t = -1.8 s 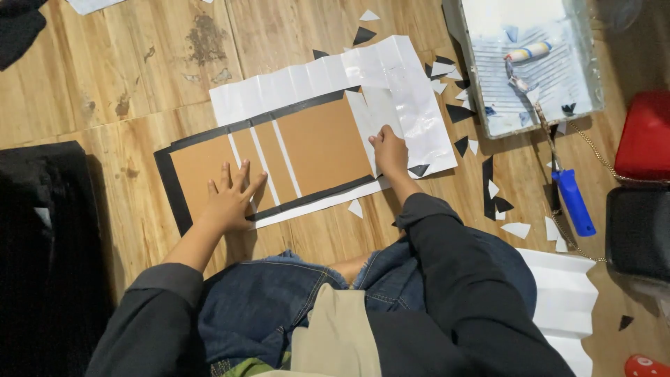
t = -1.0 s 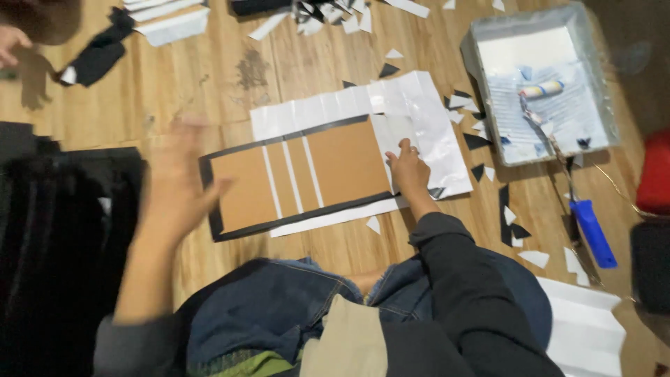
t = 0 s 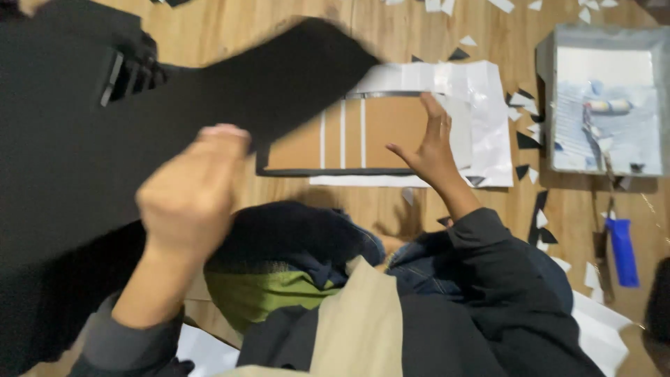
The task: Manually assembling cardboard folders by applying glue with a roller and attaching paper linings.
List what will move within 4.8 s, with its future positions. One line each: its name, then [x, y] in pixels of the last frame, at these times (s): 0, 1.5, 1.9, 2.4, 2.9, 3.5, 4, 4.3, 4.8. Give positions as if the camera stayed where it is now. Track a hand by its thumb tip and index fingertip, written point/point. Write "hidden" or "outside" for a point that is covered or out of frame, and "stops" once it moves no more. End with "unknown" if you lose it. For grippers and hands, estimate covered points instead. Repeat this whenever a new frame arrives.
black and tan cardboard folder cover: [157, 141] [355, 130] [356, 125] [359, 122] [365, 113] [331, 140] stops
black and tan cardboard folder cover: hidden hidden hidden hidden hidden [22, 165] [22, 165] [47, 166] [278, 156]
left hand: [215, 144]/[232, 140] [322, 181]/[349, 152] [307, 175]/[339, 150] [306, 178]/[333, 147] [315, 153]/[327, 119] [92, 137]/[39, 121] [94, 139]/[43, 127] [83, 148]/[55, 130] [314, 156]/[332, 161]
right hand: [390, 145]/[424, 102] [432, 150]/[441, 147] [429, 149]/[437, 150] [433, 147]/[440, 154] [430, 147]/[440, 152] [418, 151]/[424, 141] [484, 180]/[489, 181] [447, 161]/[446, 161] [449, 157]/[483, 115]

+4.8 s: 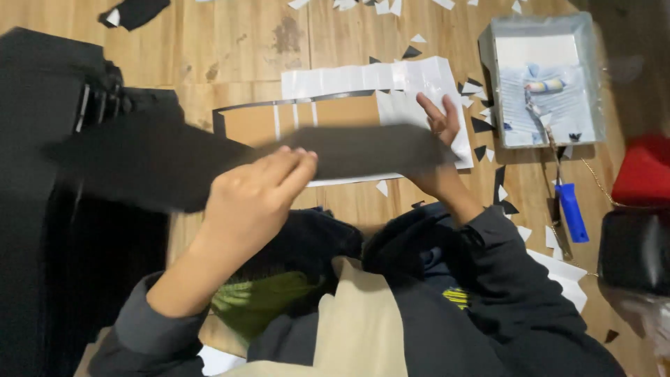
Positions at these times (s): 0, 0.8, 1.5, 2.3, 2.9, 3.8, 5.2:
black and tan cardboard folder cover: [251, 159] [290, 117] [286, 135] [291, 137] [291, 137] [291, 137] hidden
black and tan cardboard folder cover: hidden hidden hidden [7, 225] [7, 225] [84, 119] [281, 133]
left hand: [283, 157]/[299, 160] [204, 119]/[193, 88] [241, 184]/[268, 150] [104, 108]/[32, 79] [62, 170]/[43, 146] [116, 143]/[125, 115] [266, 188]/[276, 139]
right hand: [406, 146]/[428, 106] [369, 116]/[389, 105] [374, 141]/[377, 137] [380, 140]/[386, 135] [362, 147]/[365, 146] [356, 135]/[386, 90] [359, 139]/[363, 125]

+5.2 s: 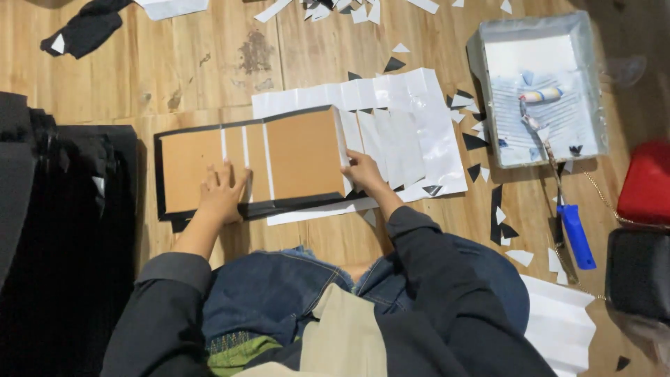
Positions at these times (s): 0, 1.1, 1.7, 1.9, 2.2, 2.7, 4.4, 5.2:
black and tan cardboard folder cover: [13, 199] [13, 199] [13, 199] [13, 199] [13, 199] [13, 199] [10, 206] [282, 215]
left hand: [239, 227]/[247, 172] [224, 213]/[252, 174] [224, 213]/[248, 175] [224, 214]/[248, 175] [226, 220]/[248, 176] [225, 211]/[249, 174] [36, 276]/[3, 234] [215, 222]/[197, 191]
right hand: [339, 169]/[342, 152] [347, 168]/[353, 170] [348, 166]/[353, 169] [351, 162]/[357, 163] [355, 162]/[364, 161] [352, 164]/[366, 160] [345, 159]/[346, 155] [377, 188]/[382, 201]

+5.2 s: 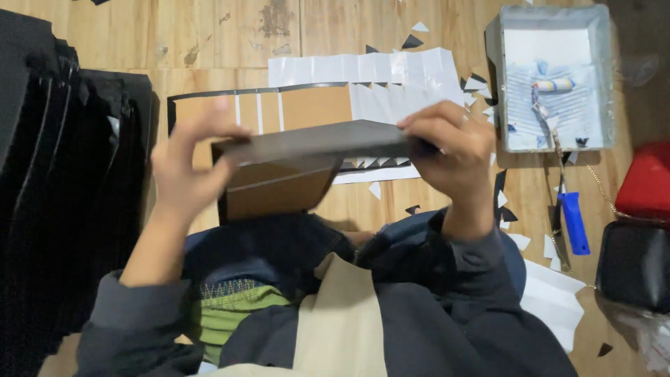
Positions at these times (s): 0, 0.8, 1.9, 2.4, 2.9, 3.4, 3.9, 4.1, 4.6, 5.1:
black and tan cardboard folder cover: [298, 162] [262, 124] [263, 132] [259, 137] [259, 137] [259, 137] hidden hidden hidden hidden
black and tan cardboard folder cover: [13, 105] [13, 105] [13, 105] [13, 105] [10, 230] [318, 146] [233, 112] [263, 141] [266, 137] [250, 129]
left hand: [242, 145]/[231, 105] [252, 182]/[260, 133] [252, 172]/[264, 140] [28, 150]/outside [125, 212]/[132, 175] [260, 141]/[268, 114] [230, 93]/[200, 52] [269, 165]/[274, 132] [250, 125]/[254, 107] [182, 133]/[136, 81]
right hand: [399, 127]/[403, 137] [342, 146]/[353, 132] [357, 146]/[359, 147] [345, 155]/[356, 141] [314, 156]/[337, 111] [430, 136]/[446, 129] [346, 117]/[355, 110] [340, 144]/[349, 138] [338, 144]/[347, 145] [345, 148]/[348, 145]

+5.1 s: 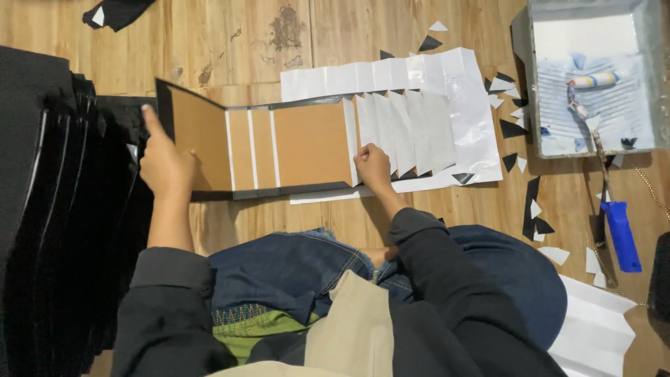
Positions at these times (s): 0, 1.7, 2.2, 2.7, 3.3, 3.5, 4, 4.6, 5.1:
black and tan cardboard folder cover: [260, 147] [233, 173] [233, 173] [233, 173] [233, 173] [233, 173] hidden hidden hidden
black and tan cardboard folder cover: [19, 162] [19, 162] outside outside [286, 170] [305, 112] [255, 142] [245, 149] [239, 148]
left hand: [191, 156]/[143, 109] [14, 203]/outside [8, 250]/outside outside [180, 247]/[174, 224] [135, 220]/[134, 201] [166, 177]/[143, 163] [153, 159]/[145, 136] [132, 166]/[126, 144]
right hand: [358, 160]/[360, 157] outside unknown

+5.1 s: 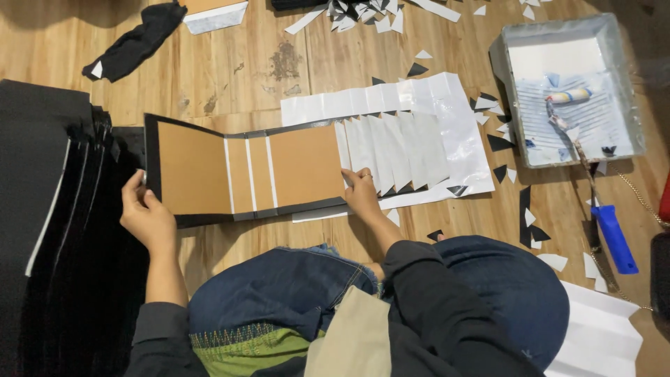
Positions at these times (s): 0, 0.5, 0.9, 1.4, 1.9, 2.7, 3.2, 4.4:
black and tan cardboard folder cover: [23, 209] [23, 209] [4, 231] outside [193, 248] [249, 122] [236, 161] [231, 171]
left hand: [150, 193]/[145, 172] [119, 210]/[99, 189] [52, 258]/outside [3, 302]/outside [169, 314]/[193, 308] [163, 221]/[130, 221] [162, 197]/[127, 188] [333, 260]/[343, 243]
right hand: [351, 188]/[344, 173] [352, 184]/[347, 172] [354, 185]/[347, 172] [340, 180]/[342, 160] [353, 226]/[339, 219] [370, 143]/[386, 132] [335, 195]/[336, 188] [336, 194]/[337, 177]

